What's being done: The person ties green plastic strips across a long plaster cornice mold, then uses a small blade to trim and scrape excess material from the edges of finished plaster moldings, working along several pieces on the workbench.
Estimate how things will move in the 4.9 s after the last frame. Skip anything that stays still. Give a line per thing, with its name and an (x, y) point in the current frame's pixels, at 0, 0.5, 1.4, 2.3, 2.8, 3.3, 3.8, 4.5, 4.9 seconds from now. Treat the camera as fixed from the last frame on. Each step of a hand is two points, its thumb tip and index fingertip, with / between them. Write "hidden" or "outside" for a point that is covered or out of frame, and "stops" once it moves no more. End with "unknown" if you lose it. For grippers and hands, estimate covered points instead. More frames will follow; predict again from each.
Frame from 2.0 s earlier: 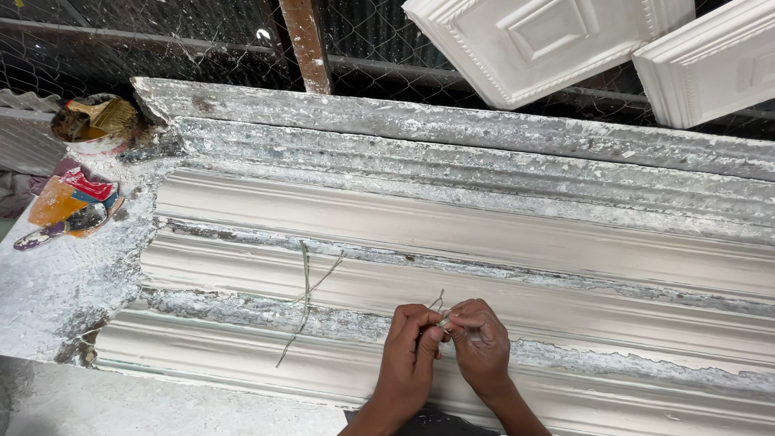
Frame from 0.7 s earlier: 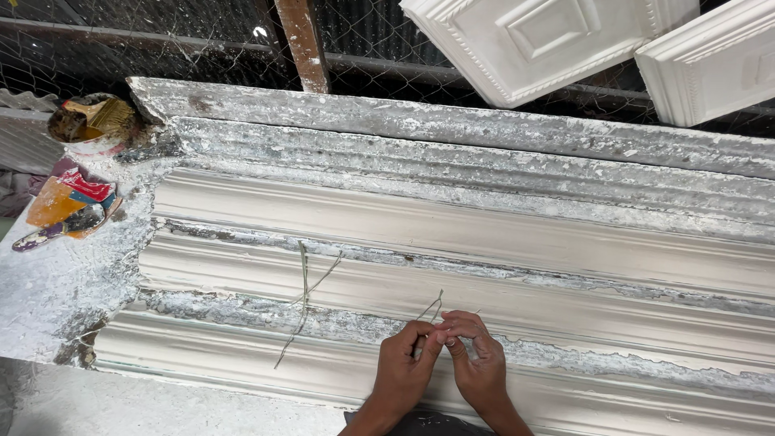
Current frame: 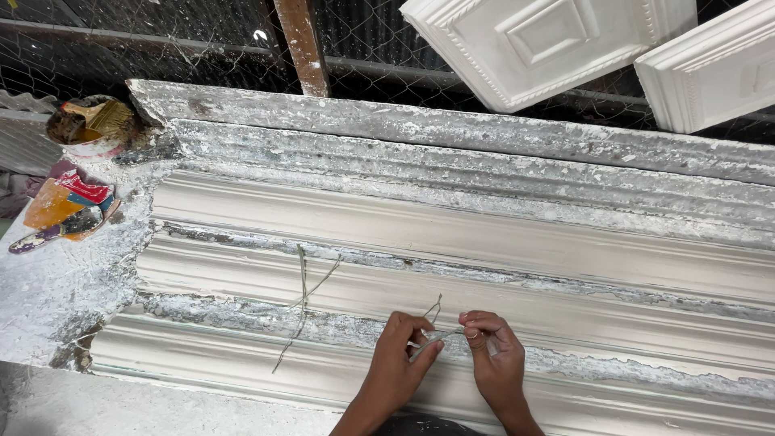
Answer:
green plastic strip: (441, 335) (447, 349) (454, 361) (457, 366) (442, 351) (429, 361) (434, 367) (413, 309) (413, 309)
left hand: (438, 345)/(431, 332) (437, 359)/(434, 370) (449, 390)/(460, 389) (442, 385)/(442, 391) (415, 352)/(426, 359) (420, 351)/(407, 358) (410, 373)/(410, 379) (330, 326)/(320, 314) (304, 330)/(300, 330)
right hand: (465, 330)/(465, 327) (459, 354)/(464, 362) (476, 334)/(474, 334) (476, 351)/(483, 352) (471, 358)/(477, 358) (452, 375)/(457, 374) (458, 351)/(460, 353) (469, 361)/(465, 352) (423, 344)/(418, 339)

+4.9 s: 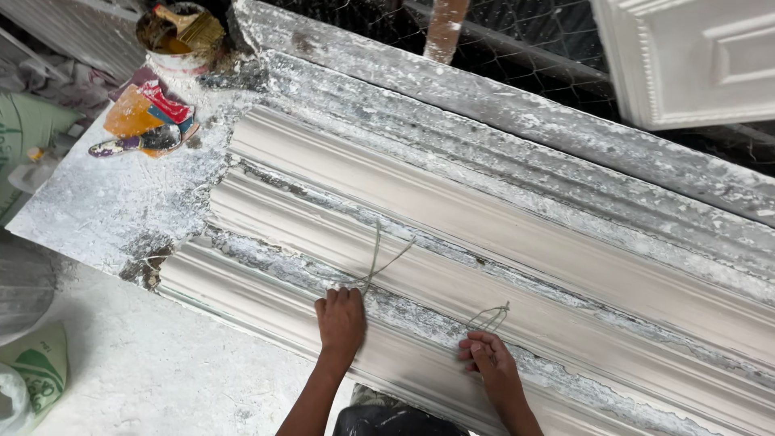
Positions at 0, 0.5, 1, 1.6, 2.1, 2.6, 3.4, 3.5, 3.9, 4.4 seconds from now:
green plastic strip: (369, 279) (444, 328) (499, 315) (439, 328) (414, 331) (442, 309) (411, 287) (407, 288) (436, 347) (438, 335)
left hand: (360, 300)/(355, 299) (415, 380)/(418, 373) (441, 334)/(462, 331) (438, 336)/(447, 347) (399, 343)/(421, 327) (400, 304)/(401, 306) (406, 332)/(404, 322) (404, 330)/(401, 322) (421, 374)/(418, 371) (420, 358)/(421, 350)
right hand: (476, 345)/(469, 336) (461, 324)/(444, 321) (495, 311)/(476, 315) (451, 315)/(430, 319) (422, 331)/(420, 338) (441, 319)/(435, 300) (416, 305)/(411, 299) (418, 308)/(412, 304) (432, 359)/(421, 355) (428, 351)/(421, 350)

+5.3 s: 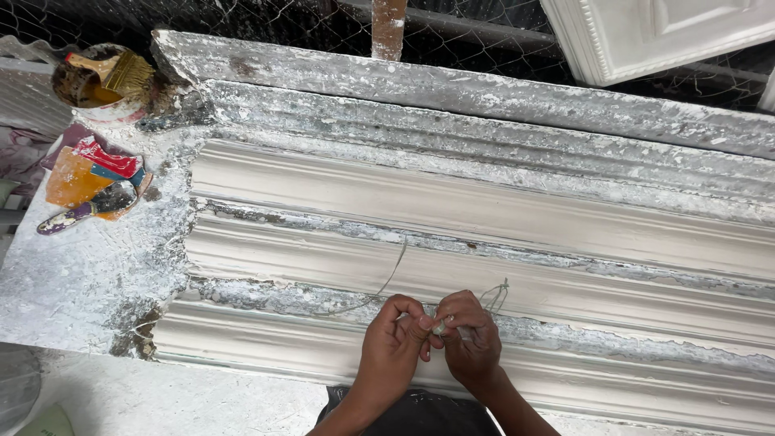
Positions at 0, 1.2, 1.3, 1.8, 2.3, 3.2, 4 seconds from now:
green plastic strip: (438, 326) (422, 304) (423, 304) (437, 307) (451, 314) (453, 337) (460, 334)
left hand: (430, 317)/(426, 317) (418, 305)/(423, 308) (418, 305)/(424, 307) (435, 308)/(434, 309) (444, 320)/(447, 306) (439, 336)/(437, 361) (450, 361)/(470, 367)
right hand: (438, 325)/(449, 321) (430, 313)/(427, 300) (428, 314)/(427, 301) (442, 310)/(440, 307) (460, 309)/(457, 306) (474, 330)/(472, 345) (481, 299)/(474, 304)

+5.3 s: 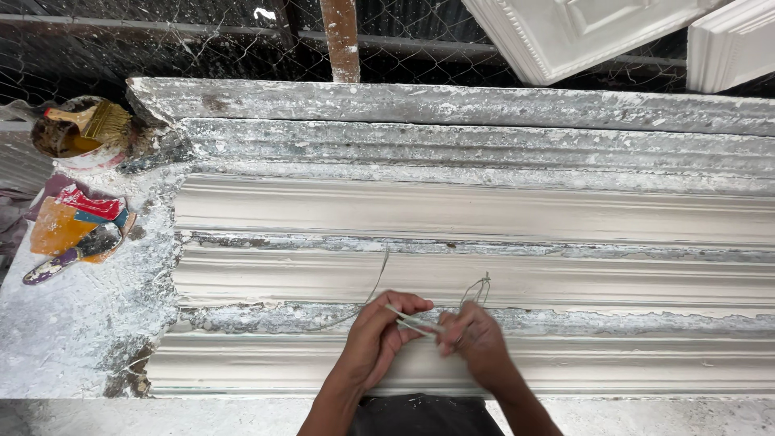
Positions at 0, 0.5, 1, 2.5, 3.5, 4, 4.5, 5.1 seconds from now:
green plastic strip: (418, 323) (439, 321) (453, 345) hidden (468, 293) (473, 294) hidden hidden
green plastic strip: (367, 300) (367, 300) (367, 300) (367, 300) (368, 298) (409, 304) (362, 411) outside
left hand: (394, 302)/(403, 312) (409, 310)/(418, 310) (428, 368)/(442, 384) (415, 303)/(411, 295) (371, 306)/(365, 299) (394, 330)/(397, 323) (365, 398)/(377, 379) outside
right hand: (445, 326)/(459, 331) (445, 330)/(456, 335) (472, 309)/(474, 316) (444, 345)/(448, 346) (476, 285)/(478, 272) (418, 296)/(407, 294) (359, 304)/(360, 317) (326, 423)/outside

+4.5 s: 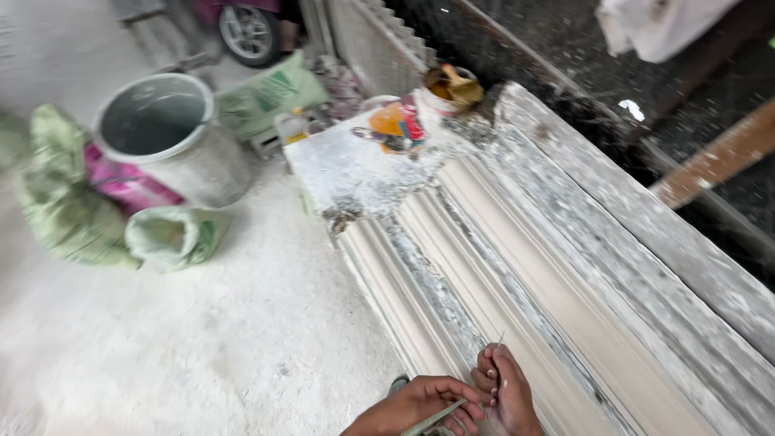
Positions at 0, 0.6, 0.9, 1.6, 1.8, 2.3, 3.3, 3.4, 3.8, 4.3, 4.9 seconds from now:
green plastic strip: (458, 403) outside outside (278, 419) (250, 428) (298, 391) (322, 384) (318, 393) (311, 408) hidden hidden
left hand: (451, 402)/(469, 403) (395, 414)/(414, 422) (394, 417)/(412, 426) (308, 394)/(320, 391) (280, 413)/(281, 381) (298, 379)/(298, 377) (347, 403)/(345, 403) (346, 404)/(343, 404) (347, 411)/(340, 406) (370, 404)/(365, 397) (328, 379)/(328, 380)
right hand: (497, 348)/(488, 357) (414, 380)/(402, 392) (403, 377)/(388, 386) (321, 361)/(315, 367) (312, 385)/(319, 387) (369, 335)/(359, 335) (359, 361)/(355, 361) (361, 364)/(355, 366) (363, 364)/(360, 370) (373, 398)/(378, 405) (343, 370)/(341, 371)

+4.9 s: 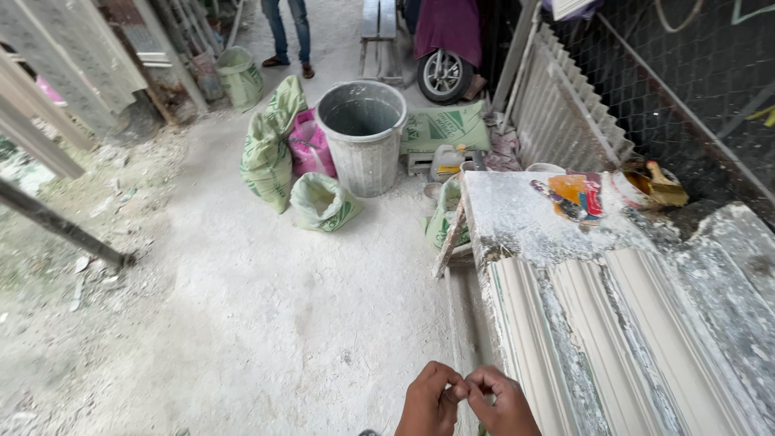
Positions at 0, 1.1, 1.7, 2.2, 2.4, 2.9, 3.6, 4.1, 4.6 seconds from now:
green plastic strip: hidden (441, 382) (445, 386) (448, 375) (462, 373) (468, 381) (398, 368) (381, 380) (418, 358)
left hand: (460, 386)/(460, 386) (430, 381)/(432, 381) (439, 394)/(438, 388) (442, 377)/(448, 382) (454, 380)/(456, 382) (462, 386)/(468, 381) (391, 381)/(387, 378) (366, 370)/(373, 378) (402, 381)/(406, 384)
right hand: (467, 387)/(464, 387) (443, 381)/(450, 378) (451, 379)/(445, 373) (452, 392)/(453, 376) (463, 387)/(464, 380) (477, 380)/(473, 377) (415, 352)/(414, 348) (395, 367)/(393, 376) (442, 356)/(434, 350)

